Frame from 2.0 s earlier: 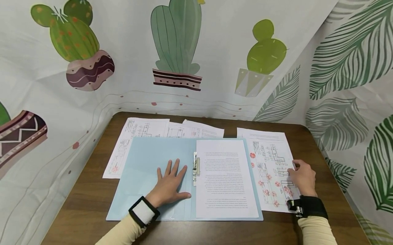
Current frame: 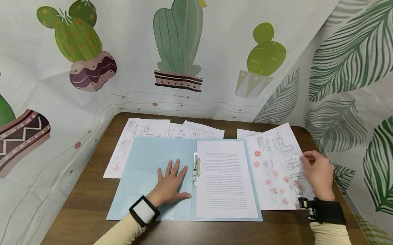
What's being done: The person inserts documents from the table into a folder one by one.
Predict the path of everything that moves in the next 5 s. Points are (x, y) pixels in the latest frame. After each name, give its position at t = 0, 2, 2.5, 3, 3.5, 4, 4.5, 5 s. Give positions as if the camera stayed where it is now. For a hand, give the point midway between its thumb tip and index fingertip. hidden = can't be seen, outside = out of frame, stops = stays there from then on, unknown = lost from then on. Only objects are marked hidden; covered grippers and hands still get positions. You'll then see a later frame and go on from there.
technical drawing sheet with red stamps: (278, 168) (306, 160) (274, 160) (251, 167) (237, 173) (229, 173) (226, 176) (225, 177)
right hand: (300, 156) (341, 149) (301, 149) (275, 155) (259, 160) (251, 163) (249, 166) (246, 167)

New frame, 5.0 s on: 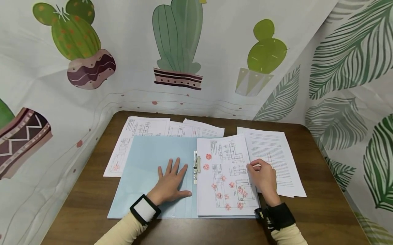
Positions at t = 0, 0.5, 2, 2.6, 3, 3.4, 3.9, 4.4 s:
right hand: (247, 165) (246, 167) (245, 170) (250, 164) (269, 155) (289, 156) (306, 159) (305, 159)

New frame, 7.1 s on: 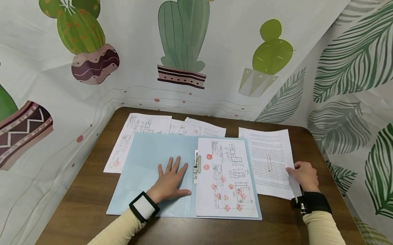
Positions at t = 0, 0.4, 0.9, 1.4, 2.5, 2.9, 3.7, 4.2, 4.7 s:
text sheet with small diagram: (270, 162) (273, 162) (284, 159) (293, 154) (279, 159) (258, 163) (238, 167) (228, 170) (226, 173)
right hand: (288, 168) (293, 166) (307, 157) (321, 152) (306, 157) (283, 158) (260, 163) (249, 169) (246, 175)

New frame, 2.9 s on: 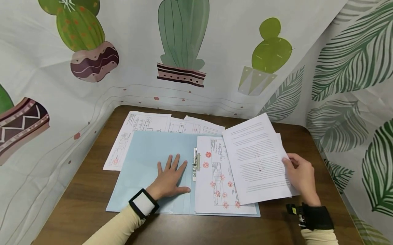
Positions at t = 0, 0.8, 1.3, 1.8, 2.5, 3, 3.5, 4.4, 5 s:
text sheet with small diagram: (257, 161) (237, 165) (227, 168) (225, 171) stops
right hand: (282, 156) (258, 161) (248, 167) (245, 173) (244, 177) (244, 175) (244, 175) (244, 175) (258, 161)

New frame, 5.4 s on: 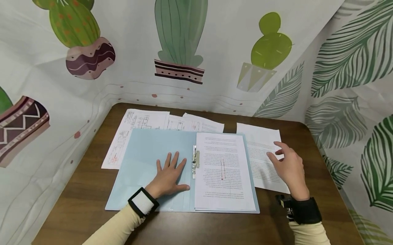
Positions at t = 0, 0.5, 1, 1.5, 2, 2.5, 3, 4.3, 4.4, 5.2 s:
plain text sheet: (262, 157) (262, 157) (262, 157) (262, 157) (262, 156) (262, 156) (262, 156) (284, 147) (288, 146) (300, 144)
right hand: (268, 148) (282, 149) (293, 154) (289, 157) (284, 158) (282, 160) (280, 163) (311, 148) (317, 146) (333, 147)

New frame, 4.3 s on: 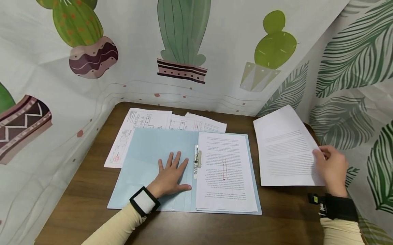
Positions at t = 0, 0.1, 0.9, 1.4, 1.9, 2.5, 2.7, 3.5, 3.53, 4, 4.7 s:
plain text sheet: (287, 148) (292, 147) (303, 145) (283, 150) (261, 155) (248, 158) (244, 161) (229, 167) (229, 167) (228, 167) (226, 170)
right hand: (315, 149) (321, 148) (338, 149) (315, 154) (289, 156) (274, 158) (269, 160) (254, 166) (254, 166) (252, 167) (247, 171)

